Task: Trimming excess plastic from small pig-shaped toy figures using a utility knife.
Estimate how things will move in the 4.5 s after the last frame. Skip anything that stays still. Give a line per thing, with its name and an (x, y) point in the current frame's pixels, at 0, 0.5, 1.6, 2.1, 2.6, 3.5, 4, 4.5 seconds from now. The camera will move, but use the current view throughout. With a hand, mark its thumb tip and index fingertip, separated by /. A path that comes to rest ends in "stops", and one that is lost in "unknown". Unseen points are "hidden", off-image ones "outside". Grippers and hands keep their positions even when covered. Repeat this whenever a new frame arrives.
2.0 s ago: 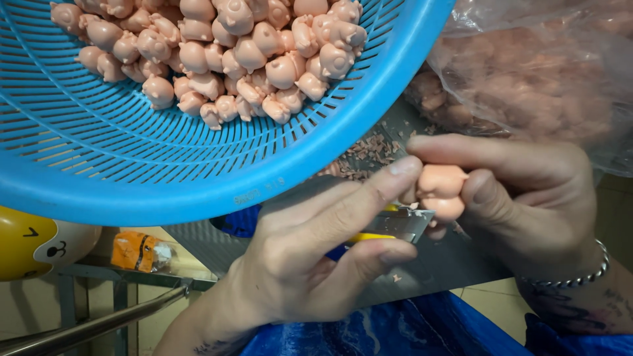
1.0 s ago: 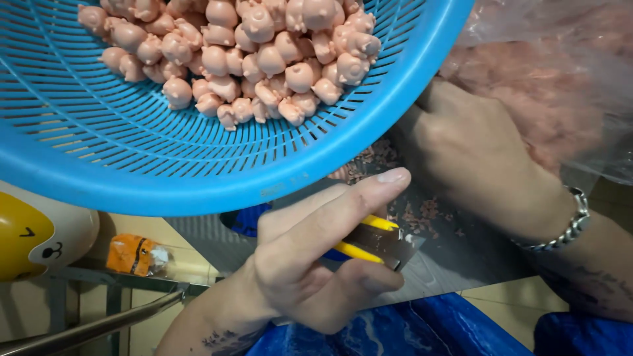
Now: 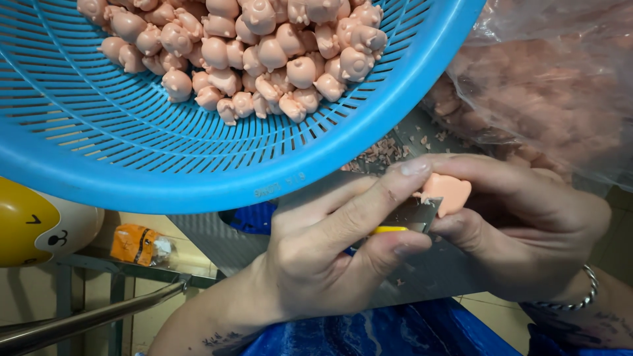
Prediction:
yellow utility knife: (398, 217) (398, 218) (415, 218) (415, 217) (416, 214) (416, 222) (409, 226) (429, 321)
pink toy pig: (445, 194) (451, 177) (449, 184) (449, 185) (447, 185) (452, 192) (452, 183) hidden
left hand: (422, 241)/(414, 172) (422, 242)/(414, 167) (428, 239)/(434, 169) (432, 238)/(436, 171) (436, 231)/(436, 167) (432, 244)/(431, 174) (432, 253)/(427, 168) (446, 355)/(472, 265)
right hand: (435, 229)/(432, 165) (459, 204)/(443, 145) (480, 187)/(441, 148) (478, 189)/(441, 149) (475, 188)/(446, 145) (471, 200)/(450, 156) (484, 178)/(439, 141) (467, 91)/(456, 70)

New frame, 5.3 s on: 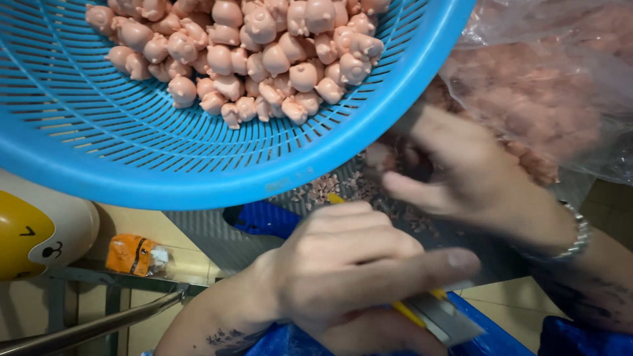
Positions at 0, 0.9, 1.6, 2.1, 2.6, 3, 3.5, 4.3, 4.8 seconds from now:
yellow utility knife: (433, 311) (406, 206) (407, 212) (412, 206) (413, 206) (413, 209) (413, 212) (400, 229) (398, 243)
pink toy pig: hidden (439, 184) (446, 202) (444, 174) (442, 181) (441, 187) (443, 188) (457, 22) hidden
left hand: (443, 338)/(464, 258) (425, 224)/(413, 161) (425, 227)/(428, 178) (427, 227)/(430, 161) (424, 226)/(431, 161) (423, 229)/(429, 165) (425, 232)/(432, 162) (428, 259)/(408, 163) (423, 268)/(417, 183)
right hand: (389, 178)/(371, 129) (433, 215)/(437, 161) (429, 218)/(438, 172) (473, 171)/(427, 138) (469, 180)/(425, 148) (468, 188)/(430, 151) (466, 189)/(430, 153) (489, 70)/(438, 41) (388, 134)/(388, 112)

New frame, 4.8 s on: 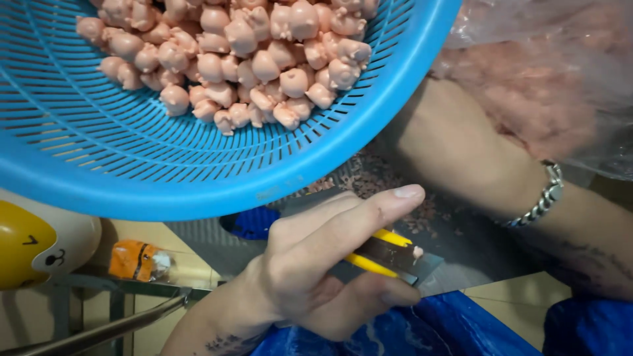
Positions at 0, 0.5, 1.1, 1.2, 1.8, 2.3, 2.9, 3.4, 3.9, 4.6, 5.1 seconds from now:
yellow utility knife: (388, 255) (385, 246) (391, 213) (392, 212) (395, 219) (402, 221) (405, 226) (403, 224) (400, 225) (358, 293) (347, 219)
pink toy pig: hidden hidden (432, 184) (433, 189) (434, 205) (432, 194) (439, 199) (439, 199) (438, 201) hidden hidden
left hand: (413, 281)/(406, 195) (411, 269)/(402, 187) (415, 235)/(395, 159) (417, 234)/(403, 162) (415, 234)/(407, 175) (416, 242)/(415, 172) (419, 247)/(420, 181) (415, 244)/(417, 182) (415, 249)/(416, 180) (372, 310)/(380, 237) (371, 244)/(364, 176)
right hand: (381, 140)/(380, 118) (372, 146)/(362, 106) (433, 222)/(437, 161) (436, 222)/(442, 167) (429, 228)/(443, 172) (458, 196)/(429, 161) (458, 207)/(431, 168) (460, 201)/(434, 161) (458, 196)/(424, 165) (396, 177)/(373, 146) (401, 172)/(379, 138)

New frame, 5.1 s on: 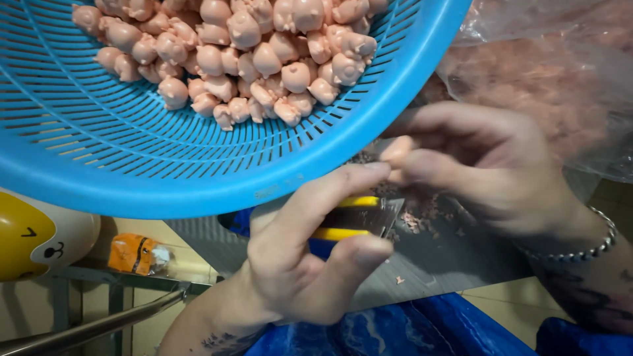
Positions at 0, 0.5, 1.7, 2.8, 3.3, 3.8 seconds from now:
yellow utility knife: (356, 218) (397, 207) (404, 212) (407, 213) (408, 215) (408, 218)
pink toy pig: (397, 157) (432, 180) (438, 199) (436, 183) (440, 190) (442, 195)
left hand: (381, 243)/(374, 173) (416, 225)/(404, 159) (417, 225)/(415, 177) (425, 232)/(423, 163) (423, 237)/(420, 172) (422, 241)/(425, 177)
right hand: (410, 170)/(387, 134) (432, 216)/(430, 158) (424, 217)/(438, 166) (463, 185)/(431, 150) (468, 197)/(437, 153) (462, 204)/(434, 160)

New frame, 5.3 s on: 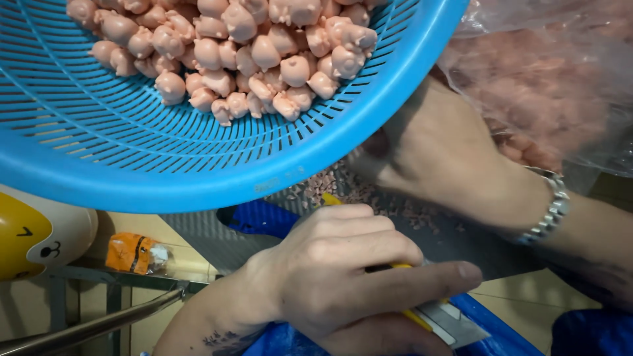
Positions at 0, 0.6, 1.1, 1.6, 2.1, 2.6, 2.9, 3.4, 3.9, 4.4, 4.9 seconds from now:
yellow utility knife: (435, 314) (408, 256) (383, 229) (380, 223) (386, 207) (396, 222) (392, 215) (402, 216) (404, 224) (403, 226) (377, 242)
pink toy pig: hidden (427, 167) (433, 170) (436, 163) (430, 183) (437, 200) (439, 187) (435, 192) (438, 203) (440, 205) hidden
left hand: (443, 346)/(468, 272) (433, 290)/(424, 185) (411, 254)/(385, 158) (410, 247)/(386, 154) (410, 222)/(396, 156) (409, 241)/(413, 185) (417, 236)/(405, 159) (414, 230)/(414, 167) (418, 245)/(415, 172) (415, 249)/(418, 183) (397, 262)/(388, 181)
right hand: (369, 147)/(379, 122) (448, 219)/(420, 110) (446, 187)/(426, 144) (441, 190)/(441, 138) (435, 216)/(446, 162) (440, 228)/(454, 177) (457, 210)/(447, 163) (464, 185)/(431, 160) (463, 197)/(435, 169) (457, 200)/(428, 168) (432, 70)/(414, 83)

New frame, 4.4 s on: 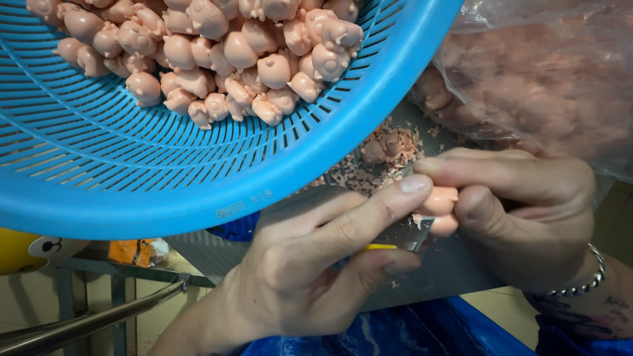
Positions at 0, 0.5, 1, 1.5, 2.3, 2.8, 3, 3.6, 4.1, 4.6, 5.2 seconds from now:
yellow utility knife: (396, 236) (365, 256) (369, 249) (359, 236) (372, 224) (371, 231) (368, 230) (371, 223) (372, 227) (371, 226) (367, 232)
pink toy pig: (381, 148) (381, 148) (406, 145) (417, 175) (424, 189) (423, 201) (422, 205) (424, 182) (423, 189) (420, 191) (416, 199)
left hand: (409, 261)/(413, 189) (388, 277)/(378, 187) (391, 272)/(382, 185) (396, 263)/(367, 166) (397, 243)/(388, 169) (396, 251)/(391, 179) (384, 245)/(387, 184) (398, 246)/(383, 163) (400, 249)/(388, 167) (395, 244)/(389, 165) (388, 253)/(386, 174)
right hand: (458, 203)/(428, 167) (435, 57)/(415, 71) (421, 174)/(397, 129) (445, 195)/(435, 144) (429, 229)/(441, 166) (436, 232)/(446, 177) (431, 240)/(436, 186) (451, 202)/(434, 134) (451, 207)/(425, 147) (441, 210)/(425, 147) (436, 213)/(420, 151)

